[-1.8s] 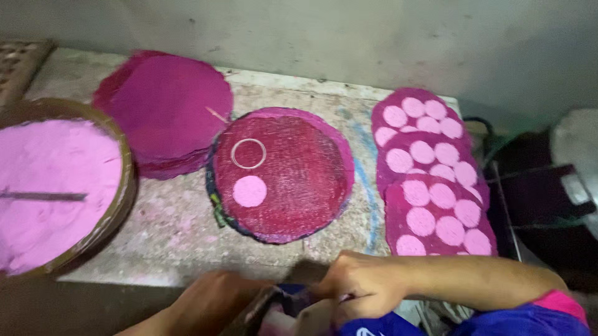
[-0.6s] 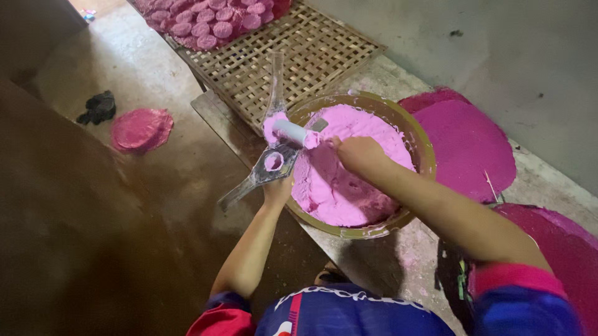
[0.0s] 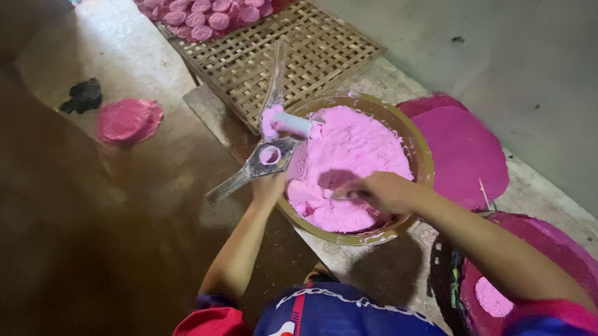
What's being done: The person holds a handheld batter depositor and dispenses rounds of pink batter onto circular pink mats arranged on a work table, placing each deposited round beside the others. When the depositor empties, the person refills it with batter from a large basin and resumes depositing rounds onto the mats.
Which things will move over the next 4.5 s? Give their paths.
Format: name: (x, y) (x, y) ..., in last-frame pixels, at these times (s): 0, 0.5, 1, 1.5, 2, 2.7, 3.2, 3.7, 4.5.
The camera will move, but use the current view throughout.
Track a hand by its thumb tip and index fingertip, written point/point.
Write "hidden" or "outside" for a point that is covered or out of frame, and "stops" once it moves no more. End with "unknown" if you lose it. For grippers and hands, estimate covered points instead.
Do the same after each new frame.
wooden batter press with brass nozzle: (276, 142) (340, 174) (329, 173) (324, 175) (325, 172) (322, 136) (325, 131) (403, 200) outside
long thin spatula: (332, 194) (397, 173) (384, 188) (380, 191) (375, 188) (347, 173) (349, 175) (340, 161) (340, 161)
left hand: (288, 152)/(281, 144) (342, 190)/(343, 154) (329, 186)/(329, 180) (326, 192)/(327, 161) (337, 172)/(336, 153) (328, 148)/(317, 123) (331, 141)/(323, 110) (378, 234)/(387, 230) outside
right hand: (359, 199)/(338, 193) (408, 183)/(397, 168) (460, 206)/(434, 190) (439, 214)/(422, 193) (423, 220)/(417, 191) (368, 196)/(365, 168) (370, 195)/(366, 172) (485, 181)/(458, 136) outside/(587, 329)

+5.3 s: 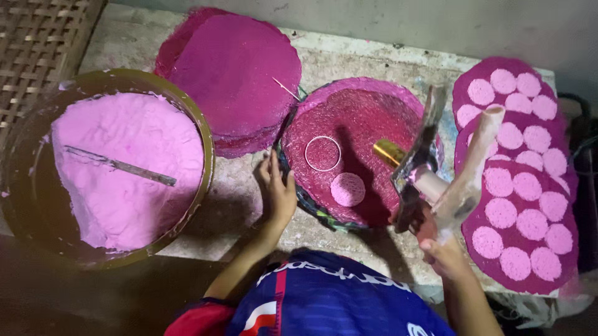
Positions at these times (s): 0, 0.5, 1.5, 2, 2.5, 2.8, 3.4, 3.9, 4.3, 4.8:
wooden batter press with brass nozzle: (435, 182) (416, 185) (326, 154) (338, 147) (339, 151) (335, 147) (376, 147) (419, 151) (361, 142) (319, 120)
thin white ring mold: (322, 153) (323, 169) (321, 170) (320, 170) (320, 170) (320, 170) (322, 171) (318, 133) stops
left hand: (294, 170)/(281, 150) (323, 194)/(323, 177) (259, 112)/(269, 111) (272, 101)/(285, 102) (278, 109)/(288, 108) (277, 101)/(286, 101) (320, 190)/(314, 145) (322, 156)/(307, 103) (284, 90)/(320, 88) (249, 78)/(266, 90)
right hand: (424, 242)/(424, 205) (412, 245)/(404, 205) (353, 169)/(363, 197) (357, 163)/(370, 174) (360, 167)/(370, 190) (360, 161)/(369, 183) (415, 186)/(385, 183) (452, 195)/(423, 173) (391, 161)/(383, 187) (339, 128)/(357, 154)

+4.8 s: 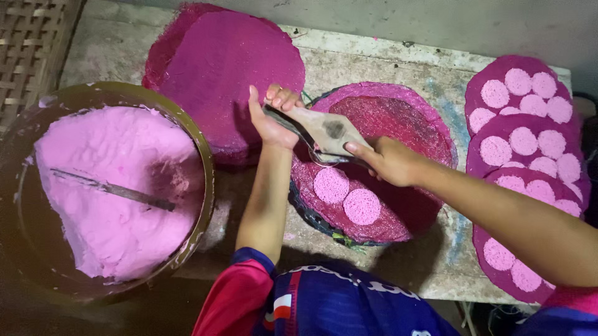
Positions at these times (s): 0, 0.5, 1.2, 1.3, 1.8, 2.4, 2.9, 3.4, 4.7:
wooden batter press with brass nozzle: (327, 133) (333, 123) (334, 122) (336, 121) (371, 119) (484, 188) (372, 326) outside (1, 260)
long thin spatula: (114, 189) (114, 189) (114, 189) (114, 189) (114, 189) (114, 189) (114, 189) (114, 189) (95, 197)
thin white ring mold: (326, 152) (326, 152) (326, 152) (326, 152) (327, 147) (358, 121) stops
left hand: (250, 87)/(269, 101) (263, 78)/(277, 91) (265, 80)/(279, 91) (269, 81)/(282, 92) (335, 158)/(314, 122) (373, 144)/(361, 83) (342, 315)/(346, 299) outside/(224, 329) (62, 242)/(62, 234)
right hand: (350, 144)/(368, 168) (350, 138)/(364, 139) (354, 131)/(368, 140) (354, 133)/(371, 142) (403, 155)/(388, 150) (494, 232)/(464, 228) outside/(425, 300) outside (121, 228)/(96, 209)

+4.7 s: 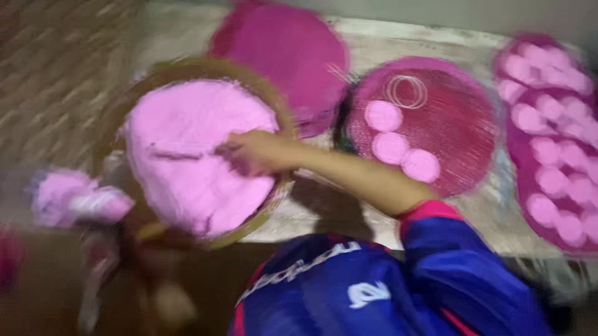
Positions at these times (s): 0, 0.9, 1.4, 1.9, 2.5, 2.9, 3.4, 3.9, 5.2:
wooden batter press with brass nozzle: (93, 224) (108, 205) (171, 196) (192, 182) (150, 158) (169, 160) (193, 174) (200, 179) (145, 141)
long thin spatula: (196, 151) (194, 195) (222, 170) (225, 179) (234, 148) (239, 156) (216, 174) hidden (199, 146)
left hand: (143, 210)/(141, 203) (141, 206)/(142, 200) (195, 193)/(173, 182) (208, 188)/(205, 180) (176, 159)/(128, 152) (183, 152)/(153, 135) (206, 185)/(206, 178) (221, 182)/(218, 158) (178, 153)/(144, 138)
right hand: (222, 177)/(200, 159) (210, 190)/(204, 199) (251, 148)/(234, 154) (268, 173)/(243, 165) (264, 163)/(247, 149) (256, 152)/(241, 154) (267, 172)/(244, 163) (238, 182)/(229, 173) (229, 153)/(210, 139)

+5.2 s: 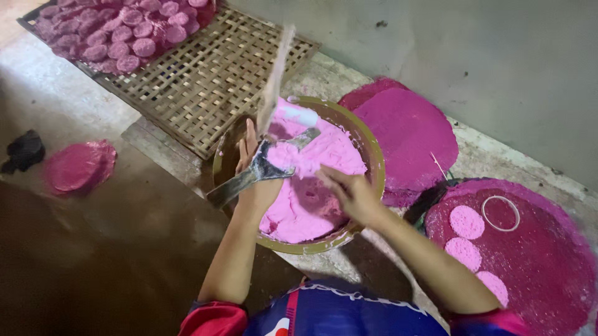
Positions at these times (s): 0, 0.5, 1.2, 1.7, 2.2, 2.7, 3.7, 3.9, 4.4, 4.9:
wooden batter press with brass nozzle: (271, 145) (276, 161) outside (543, 303) outside outside (554, 304) (495, 305) (521, 252) (507, 250)
round dark pink mesh mat stack with black base: (514, 257) (514, 257) (514, 257) (514, 257) (475, 251) (476, 243) (522, 243) stops
left hand: (286, 164)/(272, 142) (278, 192)/(286, 178) outside/(439, 330) (492, 268)/(516, 251) (432, 186)/(438, 182) (420, 280)/(419, 259) (483, 265)/(482, 236) (479, 209)/(528, 216) (469, 188)/(484, 182) (452, 182)/(463, 186)
right hand: (326, 185)/(318, 167) (333, 164)/(342, 117) outside outside/(510, 335) outside outside/(552, 320) outside/(520, 329) outside (567, 284)/(531, 307) (541, 276)/(541, 319)

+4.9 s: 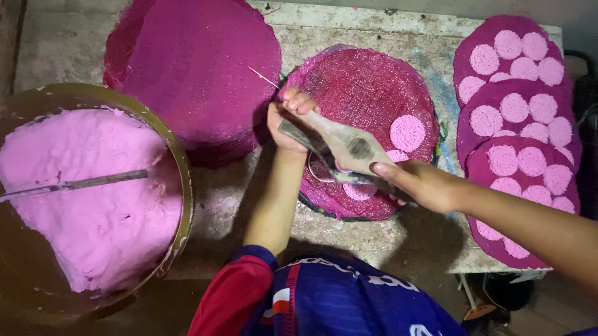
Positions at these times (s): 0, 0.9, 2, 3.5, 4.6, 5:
wooden batter press with brass nozzle: (348, 151) (343, 135) (430, 124) (316, 99) (350, 99) (457, 129)
thin white ring mold: (325, 165) (325, 165) (321, 130) (317, 125) stops
left hand: (274, 100)/(285, 100) (274, 86)/(284, 82) (325, 155)/(307, 93) (230, 42)/(251, 62) (289, 96)/(289, 89) (330, 138)/(298, 98)
right hand: (378, 165)/(396, 200) (376, 153)/(381, 174) (467, 169)/(415, 146) (340, 113)/(351, 118) (381, 127)/(372, 129) (475, 176)/(435, 160)

